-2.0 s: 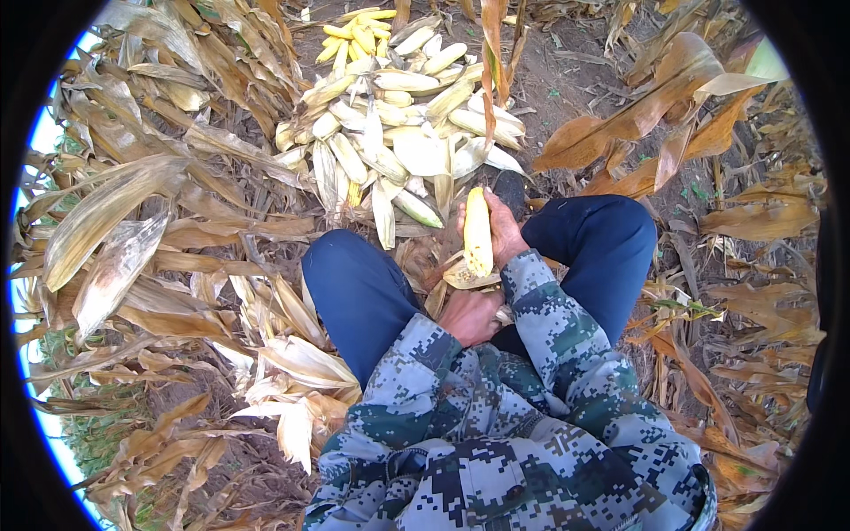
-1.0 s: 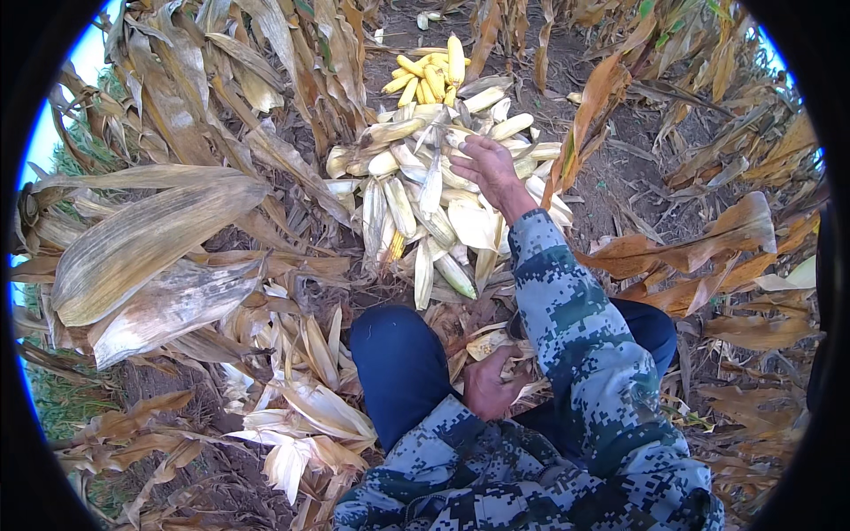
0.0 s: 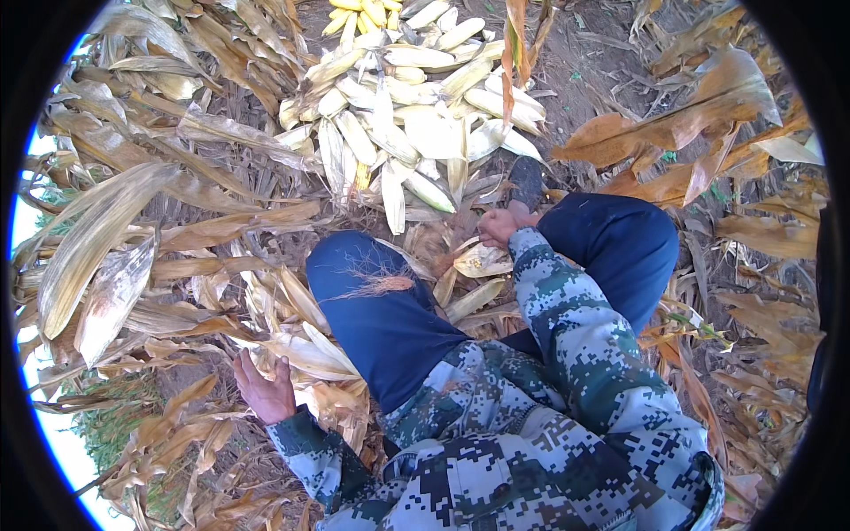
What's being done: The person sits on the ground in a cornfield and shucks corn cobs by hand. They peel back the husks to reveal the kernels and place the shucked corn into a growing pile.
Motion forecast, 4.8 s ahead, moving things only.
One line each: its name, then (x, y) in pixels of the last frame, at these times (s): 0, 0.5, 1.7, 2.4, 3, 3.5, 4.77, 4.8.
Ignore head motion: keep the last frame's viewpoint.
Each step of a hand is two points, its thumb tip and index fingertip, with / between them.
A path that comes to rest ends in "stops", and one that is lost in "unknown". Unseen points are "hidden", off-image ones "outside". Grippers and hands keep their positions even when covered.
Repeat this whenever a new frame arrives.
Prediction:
pale yellow ear of corn: (485, 139) (485, 139) (485, 110) (467, 205) (462, 218) (478, 238) (410, 221) (414, 221)
left hand: (277, 362)/(242, 350) (442, 221)/(437, 198) (454, 240)/(454, 227) (468, 237)/(437, 198) (468, 240)/(429, 209) (466, 236)/(447, 202) (339, 176)/(385, 167) (342, 176)/(389, 168)
right hand: (476, 224)/(476, 226) (489, 196)/(490, 196) (501, 142)/(513, 140) (479, 198)/(467, 166) (466, 178)/(457, 173) (494, 171)/(473, 167) (480, 288)/(464, 249) (472, 270)/(463, 238)

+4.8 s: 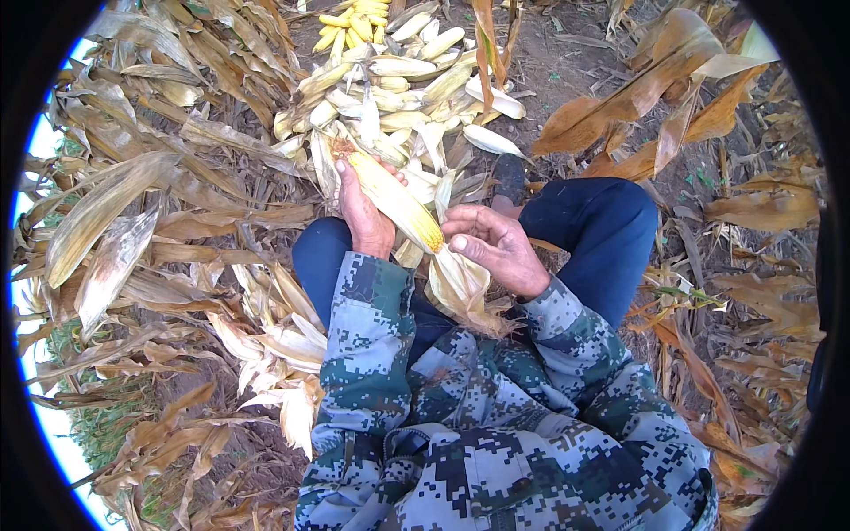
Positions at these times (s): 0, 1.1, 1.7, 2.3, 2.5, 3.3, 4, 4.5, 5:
pale yellow ear of corn: (396, 200) (423, 224) (484, 196) (450, 168) (456, 172) (473, 182) (409, 215) (469, 236) hidden
corn husk bunch with reddish silk: (462, 292) (463, 304) (467, 285) (470, 280) (467, 285) (484, 280) (506, 300) (354, 314) (308, 352)
left hand: (331, 167)/(374, 160) (351, 188)/(370, 190) (415, 214)/(425, 224) (466, 233)/(458, 217) (468, 238)/(462, 230) (478, 256)/(471, 253) (479, 291)/(480, 280) (287, 296)/(283, 299) (275, 377)/(245, 382)
right hand: (453, 247)/(445, 220) (421, 243)/(408, 223) (492, 175)/(469, 191) (449, 163)/(430, 170) (466, 144)/(436, 172) (468, 150)/(447, 185) (420, 235)/(433, 208) (454, 224)/(456, 229) (391, 91)/(404, 88)

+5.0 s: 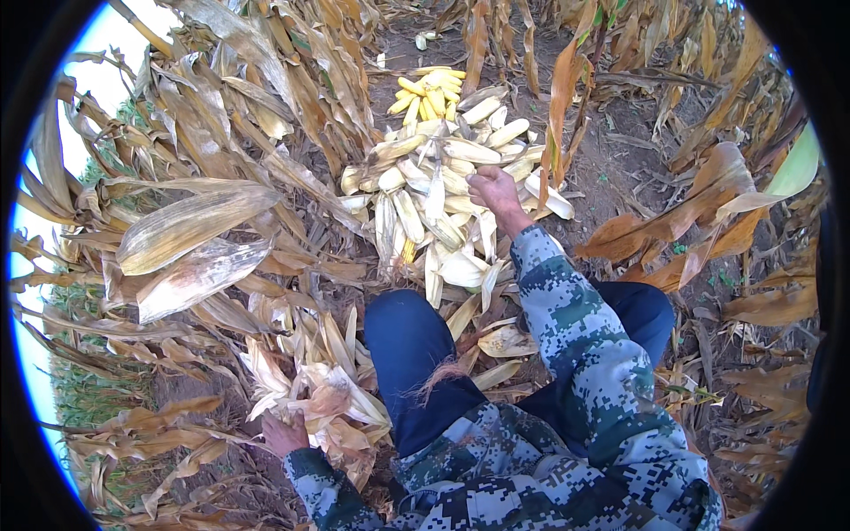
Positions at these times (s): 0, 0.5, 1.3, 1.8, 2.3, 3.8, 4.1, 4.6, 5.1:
large ear of corn: hidden hidden hidden hidden (421, 248) (427, 246) (426, 255) (471, 228) (469, 234)
loose white corn husk: (462, 269) (462, 269) (437, 287) (425, 296) (498, 344) (478, 355) stops
left hand: (297, 413)/(265, 409) (324, 346)/(285, 318) (469, 290)/(472, 284) (465, 316)/(462, 303) (460, 324)/(464, 299) (439, 279)/(432, 261) (441, 227)/(409, 209) (479, 239)/(454, 220) (467, 240)/(449, 218)
right hand: (466, 181)/(475, 178) (503, 290)/(503, 293) (474, 321)/(478, 314) (437, 289)/(428, 262) (499, 356)/(499, 355) (444, 314)/(441, 310) (435, 307)/(426, 283) (489, 219)/(486, 210) (487, 208)/(487, 218)

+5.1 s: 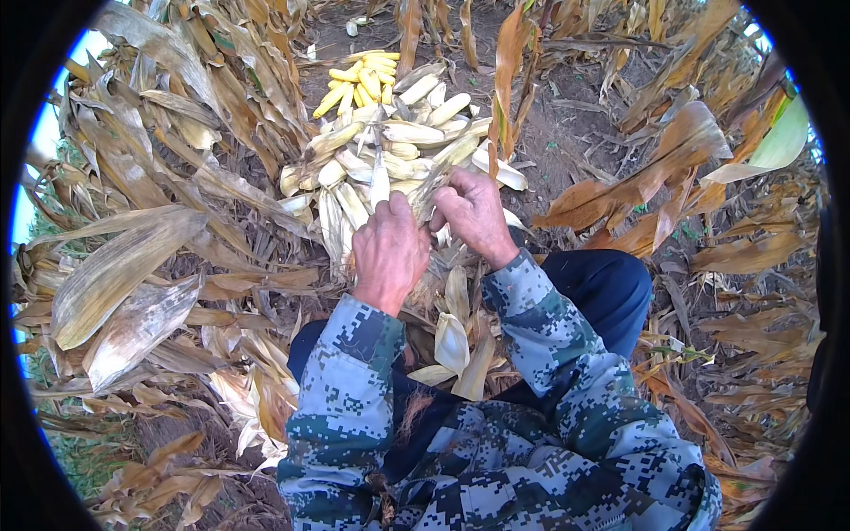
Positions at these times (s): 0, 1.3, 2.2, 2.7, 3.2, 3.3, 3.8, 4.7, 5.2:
large ear of corn: (422, 226) (417, 236) (378, 228) (373, 220) (403, 222) (409, 226) (391, 184) (351, 204) (369, 191)
pale green corn husk bunch: hidden (440, 229) (437, 327) (442, 335) (446, 344) (458, 341) (449, 325) (482, 300) (458, 361)
left hand: (420, 229)/(397, 208) (399, 172)/(415, 186) (341, 157)/(355, 177) (342, 142)/(352, 164) (391, 158)/(390, 166) (399, 161)/(393, 169) (410, 169)/(389, 161) (373, 181)/(355, 168) (392, 191)/(367, 171)
right hand: (438, 192)/(439, 203) (459, 218)/(454, 213) (501, 382)/(495, 387) (521, 355)/(494, 353) (426, 286)/(414, 304) (425, 285)/(417, 301) (413, 263)/(422, 274) (476, 258)/(492, 259) (450, 338)/(455, 315)

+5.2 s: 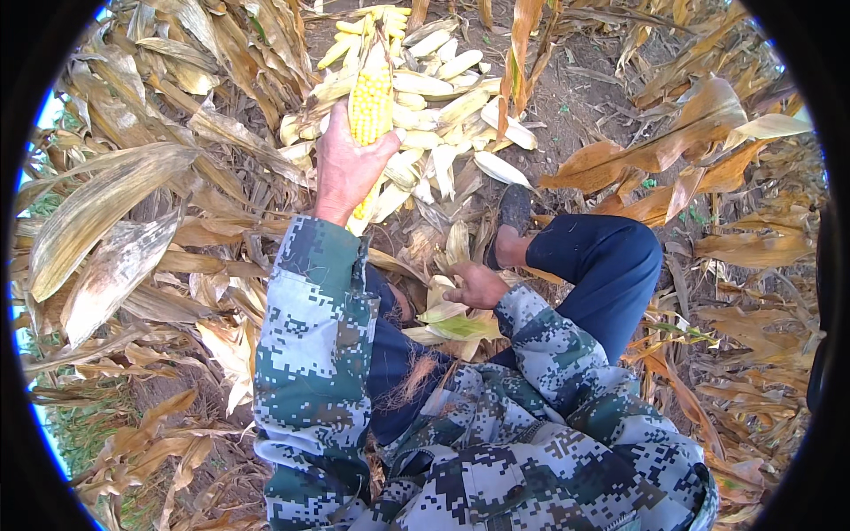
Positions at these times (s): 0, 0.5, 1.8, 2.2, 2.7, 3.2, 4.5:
large ear of corn: (369, 130) (417, 149) (454, 174) (463, 183) (426, 168) (386, 146) (416, 139)
pale green corn husk bunch: (456, 319) (497, 323) stops
long green corn husk leaves: hidden hidden hidden hidden (464, 190) (449, 272) (499, 214)
left hand: (395, 132)/(368, 112) (448, 165)/(425, 129) (480, 163)/(473, 150) (486, 161)/(487, 156) (417, 101)/(443, 123) (353, 89)/(384, 100) (394, 97)/(421, 101)
right hand: (448, 295)/(454, 271) (463, 105)/(460, 99) (495, 126)/(496, 125) (507, 134)/(505, 127) (491, 190)/(483, 179) (489, 345)/(485, 335) (459, 242)/(475, 211)

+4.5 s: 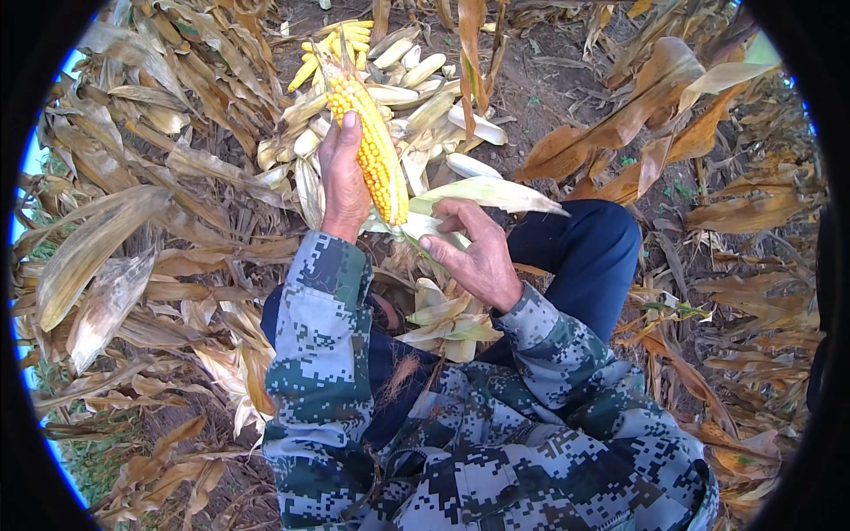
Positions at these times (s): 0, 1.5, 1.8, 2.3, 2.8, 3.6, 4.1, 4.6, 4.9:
large ear of corn: (371, 150) (393, 188) (400, 187) (387, 186) (359, 173) (409, 196) (415, 201) (414, 199) (407, 187)
long green corn husk leaves: (458, 212) (449, 225) (466, 204) (521, 200) (456, 243) (464, 312) stops
tuft of corn silk: hidden hidden hidden hidden hidden (425, 114) (447, 131) (455, 140) (457, 186)
left hand: (342, 113)/(373, 113) (370, 133)/(410, 137) (375, 127)/(424, 131) (367, 133)/(408, 150) (331, 117)/(374, 130) (413, 159)/(435, 177) (440, 170)/(439, 189) (411, 149)/(436, 159) (379, 141)/(413, 144)
right hand: (425, 245)/(438, 213) (451, 256)/(445, 226) (462, 224)/(459, 211) (511, 183)/(506, 193) (445, 263)/(457, 252) (461, 132)/(443, 130) (452, 124)/(447, 123) (474, 122)/(466, 125) (497, 164)/(483, 171)

